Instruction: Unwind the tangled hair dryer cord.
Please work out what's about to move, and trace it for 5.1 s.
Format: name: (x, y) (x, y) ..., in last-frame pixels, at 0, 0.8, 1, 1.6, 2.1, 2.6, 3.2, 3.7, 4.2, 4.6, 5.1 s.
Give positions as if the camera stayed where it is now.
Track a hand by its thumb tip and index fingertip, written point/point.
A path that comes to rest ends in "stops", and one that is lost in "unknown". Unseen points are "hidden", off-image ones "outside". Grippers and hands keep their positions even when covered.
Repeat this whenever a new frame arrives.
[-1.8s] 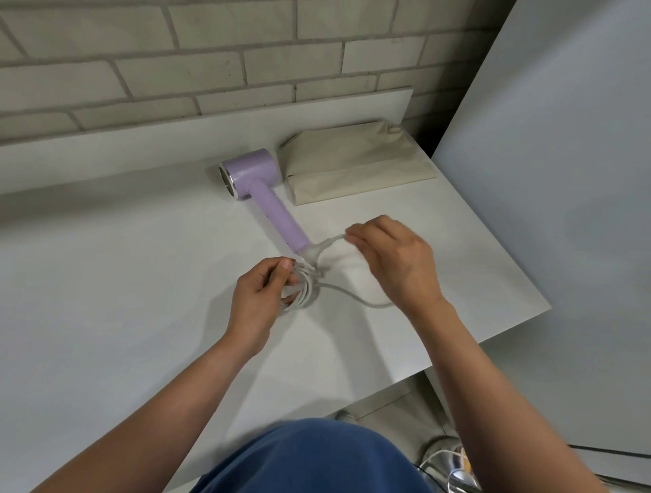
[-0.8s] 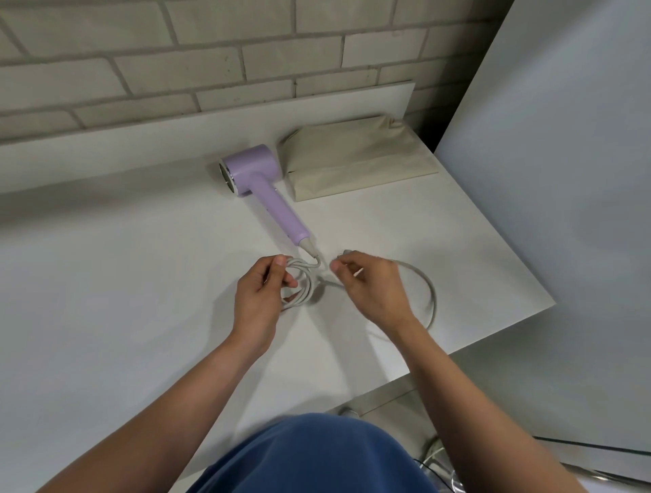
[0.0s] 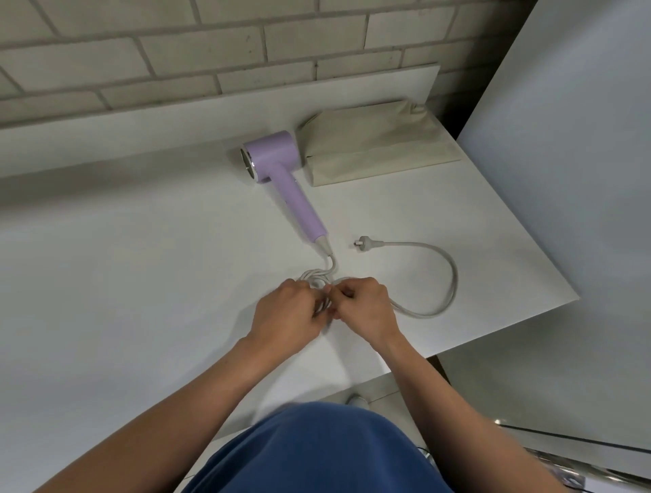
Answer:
left hand: (331, 299)/(323, 304) (328, 297)/(299, 325) (318, 300)/(313, 308) (298, 298)/(279, 317) (312, 288)/(308, 279) (286, 268)/(289, 272) (314, 274)/(306, 273) (269, 269)/(266, 263) (321, 264)/(316, 267) (282, 246)/(289, 238) (308, 268)/(314, 260)
right hand: (331, 288)/(335, 308) (335, 288)/(335, 303) (334, 289)/(343, 292) (331, 296)/(342, 303) (332, 290)/(339, 296) (340, 281)/(342, 277) (337, 281)/(339, 277) (334, 284)/(334, 284) (332, 278)/(332, 275) (332, 279)/(330, 275) (331, 275)/(330, 269)

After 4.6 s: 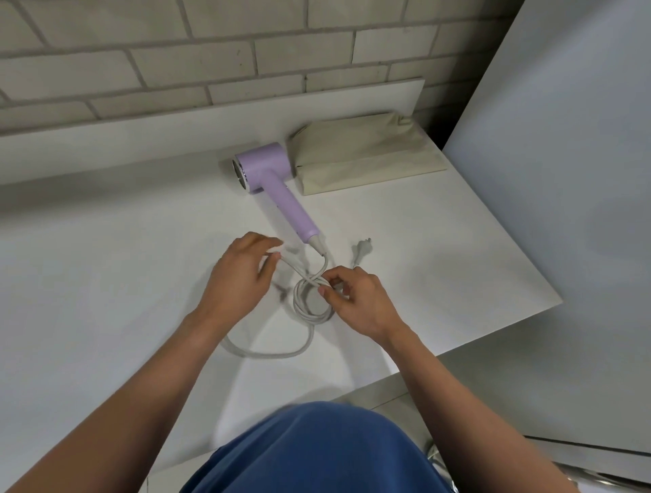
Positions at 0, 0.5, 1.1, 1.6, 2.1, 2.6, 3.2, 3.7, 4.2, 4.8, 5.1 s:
left hand: (273, 254)/(280, 246) (299, 276)/(305, 268) (314, 280)/(316, 274) (299, 256)/(304, 255) (286, 257)/(290, 256) (258, 269)/(263, 267) (316, 288)/(318, 289) (316, 288)/(324, 287) (315, 283)/(323, 279) (308, 275)/(315, 273) (304, 269)/(312, 270)
right hand: (323, 287)/(322, 283) (322, 282)/(321, 277) (329, 287)/(328, 281) (330, 287)/(324, 299) (340, 281)/(335, 292) (353, 272)/(344, 283) (349, 267)/(337, 274) (327, 280)/(321, 275) (320, 274)/(320, 293) (345, 254)/(336, 259) (340, 244)/(344, 229)

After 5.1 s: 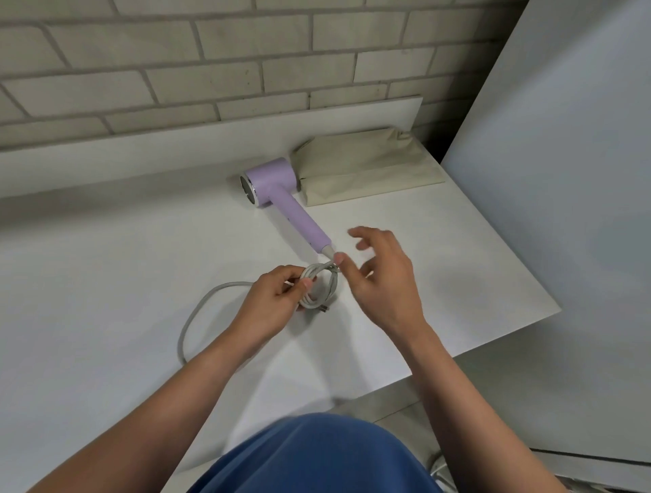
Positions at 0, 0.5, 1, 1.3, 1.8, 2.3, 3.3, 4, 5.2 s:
right hand: (343, 252)/(347, 238) (336, 255)/(335, 256) (338, 270)/(320, 267) (334, 261)/(334, 258) (330, 269)/(319, 260) (343, 249)/(344, 247) (344, 246)/(324, 225) (360, 214)/(357, 203) (347, 268)/(335, 273)

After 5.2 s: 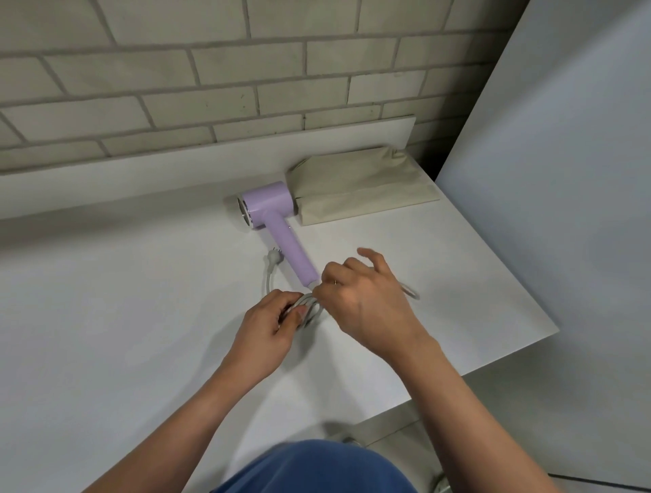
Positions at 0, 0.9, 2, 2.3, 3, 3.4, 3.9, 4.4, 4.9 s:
purple hair dryer with grey cord: (291, 247) (292, 247) (288, 248) (287, 245) (285, 248) (285, 248) (284, 249) (281, 253) (276, 250)
left hand: (299, 307)/(308, 306) (307, 299)/(318, 298) (295, 292)/(311, 296) (290, 281)/(307, 285) (282, 285)/(298, 285) (282, 285)/(298, 291) (284, 283)/(291, 292) (308, 313)/(303, 319) (297, 332)/(297, 283)
right hand: (341, 292)/(329, 297) (344, 292)/(334, 271) (317, 286)/(309, 286) (328, 264)/(325, 261) (322, 279)/(320, 279) (350, 254)/(349, 253) (415, 268)/(411, 268) (406, 295)/(410, 295) (314, 314)/(318, 296)

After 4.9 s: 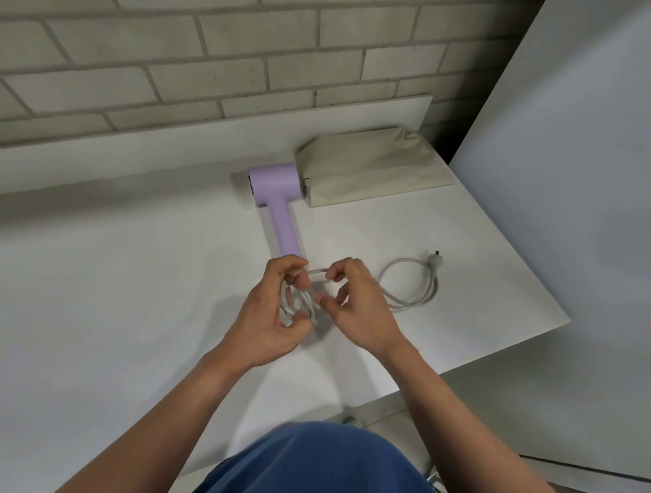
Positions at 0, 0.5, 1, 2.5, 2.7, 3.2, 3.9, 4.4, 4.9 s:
purple hair dryer with grey cord: (285, 230) (285, 233) (286, 234) (301, 227) (302, 226) (304, 223) stops
left hand: (304, 313)/(306, 264) (276, 281)/(257, 264) (260, 279)/(275, 275) (298, 288)/(320, 267) (299, 289)/(317, 279) (306, 283)/(326, 262) (291, 254)/(302, 228) (287, 227)/(283, 231) (317, 284)/(323, 271)
right hand: (321, 296)/(326, 278) (319, 274)/(315, 270) (315, 292)/(308, 282) (321, 284)/(316, 280) (324, 284)/(319, 278) (330, 280)/(322, 277) (334, 284)/(328, 278) (347, 276)/(340, 266) (346, 279)/(337, 269)

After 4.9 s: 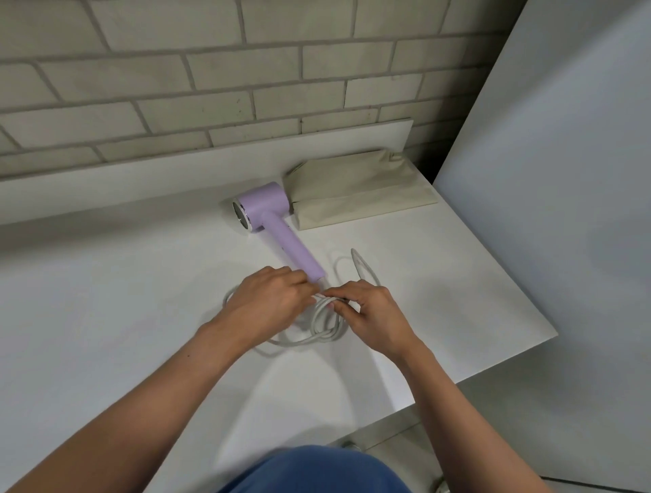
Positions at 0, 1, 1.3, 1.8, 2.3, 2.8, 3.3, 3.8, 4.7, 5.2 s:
left hand: (305, 308)/(310, 296) (298, 298)/(310, 291) (303, 313)/(311, 295) (279, 260)/(275, 266) (310, 298)/(313, 291) (277, 273)/(274, 263) (305, 275)/(298, 277) (293, 280)/(299, 245) (312, 300)/(320, 280) (304, 269)/(301, 271)

